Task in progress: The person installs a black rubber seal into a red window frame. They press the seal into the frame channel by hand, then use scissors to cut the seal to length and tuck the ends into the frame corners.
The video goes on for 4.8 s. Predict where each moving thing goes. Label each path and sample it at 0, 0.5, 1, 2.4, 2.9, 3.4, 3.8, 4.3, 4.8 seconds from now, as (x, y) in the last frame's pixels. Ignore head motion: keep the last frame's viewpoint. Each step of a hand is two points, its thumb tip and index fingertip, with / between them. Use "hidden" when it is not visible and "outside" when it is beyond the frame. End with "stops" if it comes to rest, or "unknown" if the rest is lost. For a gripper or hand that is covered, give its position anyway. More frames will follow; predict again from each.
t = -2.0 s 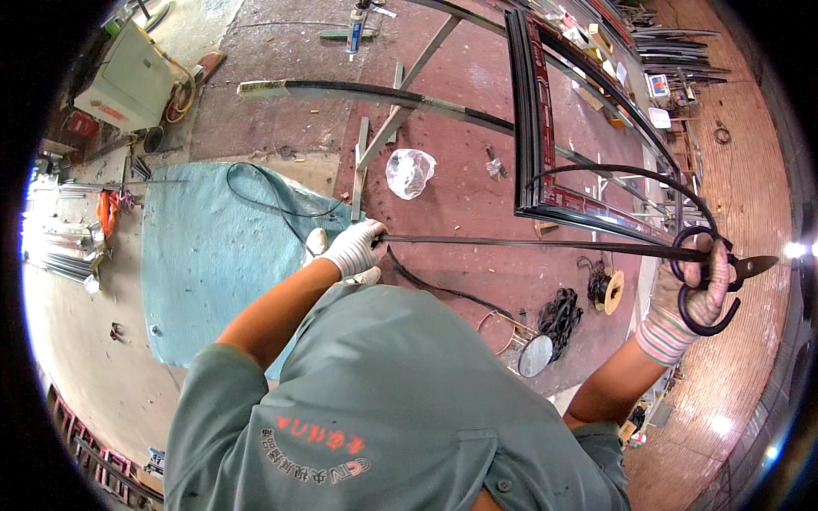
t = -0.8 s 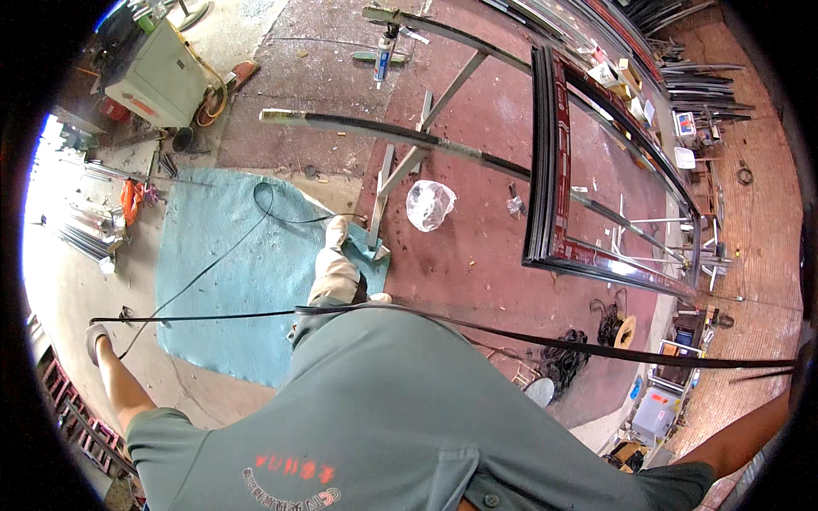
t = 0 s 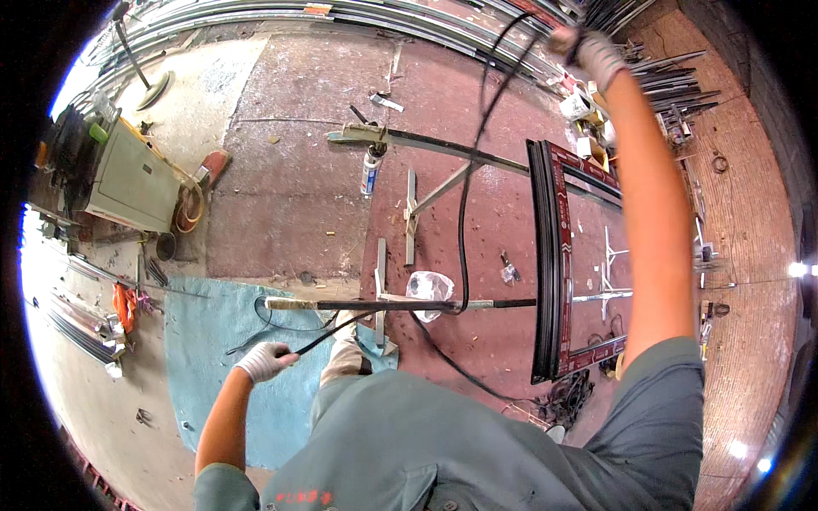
black-handled scissors: (575, 42) (514, 328) (476, 454) (553, 447) (555, 426) (561, 421) (562, 420) (566, 417) (555, 419)
long black rubber seal strip: (463, 262) (445, 301) (454, 308) stops
left hand: (296, 359)/(287, 362) (317, 340)/(310, 328) (449, 365)/(449, 359) (555, 373)/(546, 371) (559, 378)/(551, 377) stops
right hand: (540, 37)/(552, 37) (485, 335)/(490, 338) (462, 444)/(462, 449) (547, 446)/(542, 450) (560, 428)/(545, 435) (568, 423)/(551, 430) (566, 422)/(554, 430) (572, 420)/(559, 427) (556, 423)/(551, 427)

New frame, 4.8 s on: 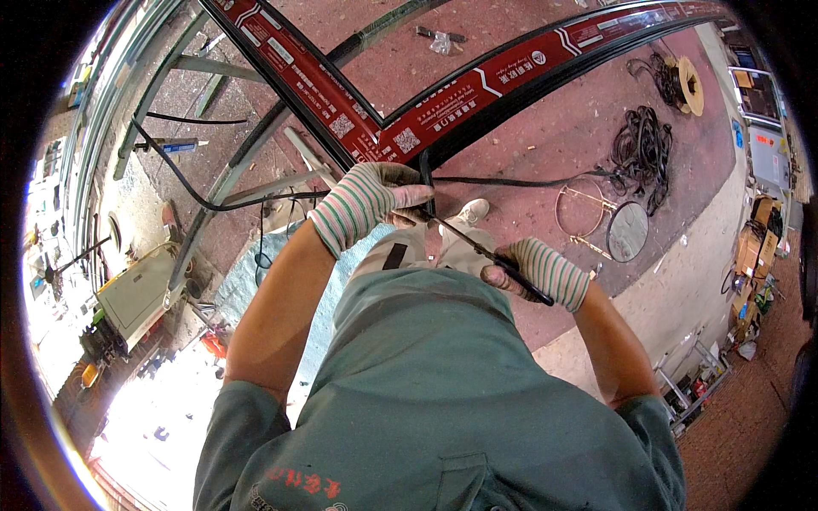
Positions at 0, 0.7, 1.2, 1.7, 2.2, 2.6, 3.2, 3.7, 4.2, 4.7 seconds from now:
black-handled scissors: (495, 259) (492, 261) (492, 262) (493, 259) (495, 257) (493, 258) (492, 259) (490, 260) (499, 270) (523, 243)
black rubber seal strip with short loose end: (427, 180) (427, 180) (427, 179) (427, 178) (425, 179) (426, 179) (427, 178) (428, 177) (423, 177) (395, 189)
left hand: (428, 190)/(421, 185) (425, 187)/(419, 187) (425, 187)/(423, 188) (426, 186)/(422, 189) (427, 190)/(421, 191) (428, 190)/(424, 191) (428, 190)/(422, 190) (433, 189)/(422, 190) (430, 200)/(420, 191) (375, 226)/(369, 210)
right hand: (482, 277)/(504, 273) (484, 281)/(491, 266) (483, 280)/(490, 265) (490, 277)/(495, 263) (483, 277)/(506, 271) (487, 279)/(503, 270) (490, 280)/(498, 269) (476, 281)/(498, 271) (489, 284)/(505, 272) (511, 254)/(519, 243)

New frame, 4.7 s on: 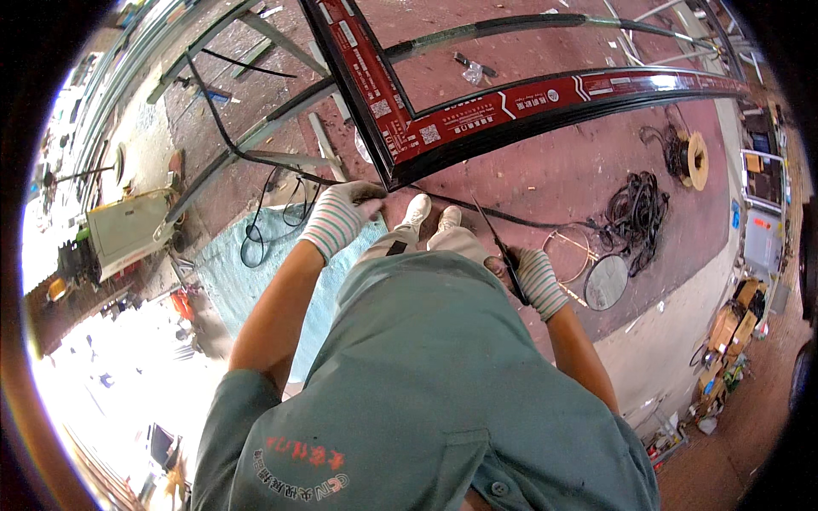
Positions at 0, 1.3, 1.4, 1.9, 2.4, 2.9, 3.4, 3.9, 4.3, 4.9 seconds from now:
black-handled scissors: (506, 255) (359, 303) (360, 301) (351, 294) (351, 295) (350, 293) (351, 292) (347, 292) (348, 295) (347, 300)
black rubber seal strip with short loose end: (406, 179) (413, 171) (410, 171) (409, 171) (408, 171) (405, 173) (407, 172) (412, 172) (416, 170) (423, 168)
left hand: (381, 205)/(378, 192) (343, 286)/(363, 289) (345, 281)/(365, 287) (335, 276)/(356, 281) (335, 275)/(358, 281) (335, 273)/(357, 277) (336, 273)/(359, 276) (332, 272)/(354, 275) (333, 273)/(356, 276) (332, 281)/(353, 280)
right hand: (493, 262)/(502, 256) (416, 167)/(410, 104) (410, 162)/(407, 95) (411, 161)/(405, 97) (407, 165)/(405, 97) (406, 164)/(405, 98) (409, 167)/(410, 95) (414, 163)/(408, 97) (419, 161)/(410, 99) (431, 158)/(424, 99)

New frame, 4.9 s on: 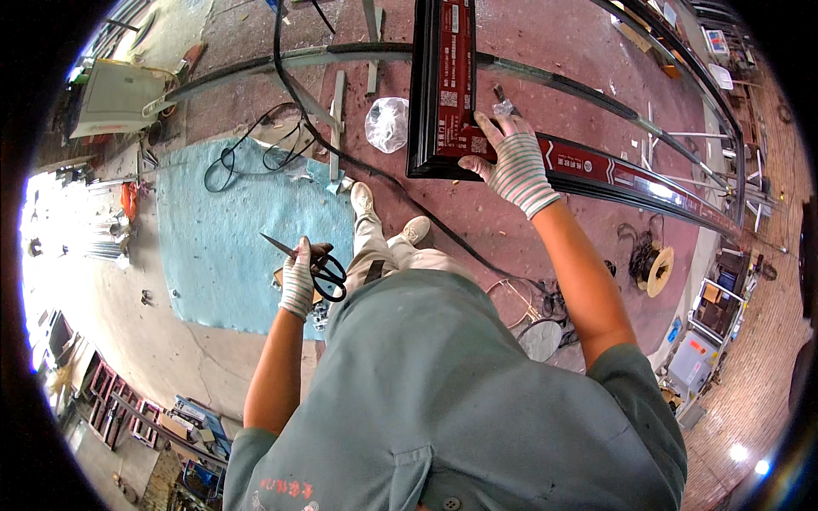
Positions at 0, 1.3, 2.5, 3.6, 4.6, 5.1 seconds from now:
black-handled scissors: (308, 263) (317, 259) (309, 269) (160, 243) (304, 27) (197, 229)
long black rubber seal strip: (320, 142) (320, 142) (320, 142) (320, 142) (311, 12) (231, 158)
left hand: (302, 238)/(322, 247) (316, 233)/(330, 249) (308, 242)/(324, 258) (146, 222)/(169, 223) (142, 181)/(153, 177) (194, 46)/(207, 52)
right hand: (461, 166)/(482, 112) (472, 159)/(499, 116) (501, 167)/(510, 140) (178, 271)/(185, 246) (277, 30)/(293, 34) (179, 230)/(190, 226)

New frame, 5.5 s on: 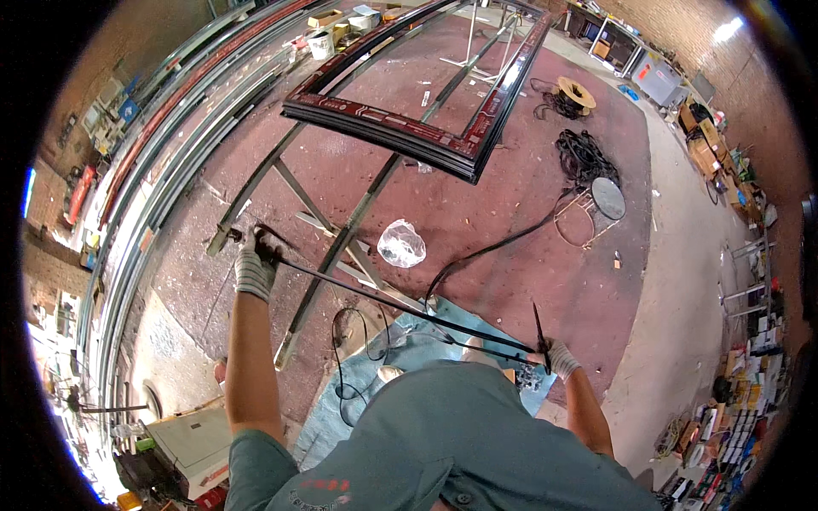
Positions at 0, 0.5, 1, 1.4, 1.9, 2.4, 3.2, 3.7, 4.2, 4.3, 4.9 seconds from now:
black-handled scissors: (542, 342) (564, 340) (558, 300) (565, 301) (575, 321) (580, 329) (583, 339) (584, 341) (584, 346) stops
long black rubber seal strip: (403, 308) (408, 316) (454, 274) (495, 288) (513, 306) (519, 312) (528, 321) (530, 324) stops
left hand: (247, 228)/(259, 231) (190, 232)/(204, 231) (378, 215)/(382, 226) (510, 289)/(504, 288) (531, 309)/(523, 310) (538, 317)/(529, 320) (547, 327)/(540, 329) (552, 329)/(542, 333) (554, 331)/(546, 336) stops
right hand: (526, 359)/(535, 353) (552, 353)/(557, 349) (551, 307)/(553, 301) (565, 316)/(570, 321) (585, 341)/(581, 335) (588, 349)/(583, 344) (589, 358)/(581, 351) (589, 359)/(586, 353) (590, 367)/(587, 360) (590, 367)/(582, 361) (585, 375)/(586, 365)

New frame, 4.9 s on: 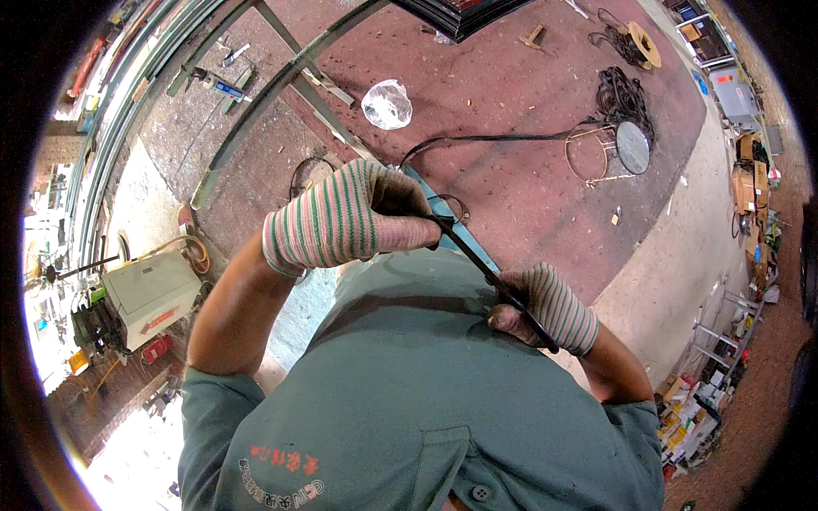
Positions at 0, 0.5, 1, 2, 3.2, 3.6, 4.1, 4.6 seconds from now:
black-handled scissors: (496, 282) (500, 279) (509, 229) (193, 296) (142, 151) (177, 169) (200, 303) (266, 100)
long black rubber seal strip: (438, 221) (449, 222) (446, 185) (143, 329) (100, 133) (119, 99) (157, 74) outside
left hand: (434, 238)/(422, 240) (447, 239)/(436, 236) (440, 196)/(440, 196) (86, 328)/(89, 318) unknown
right hand: (479, 320)/(498, 306) (491, 310)/(504, 306) (501, 230)/(497, 255) (196, 332)/(203, 314) (130, 168)/(138, 164) (162, 190)/(173, 180) (205, 294)/(200, 296) (254, 92)/(261, 103)

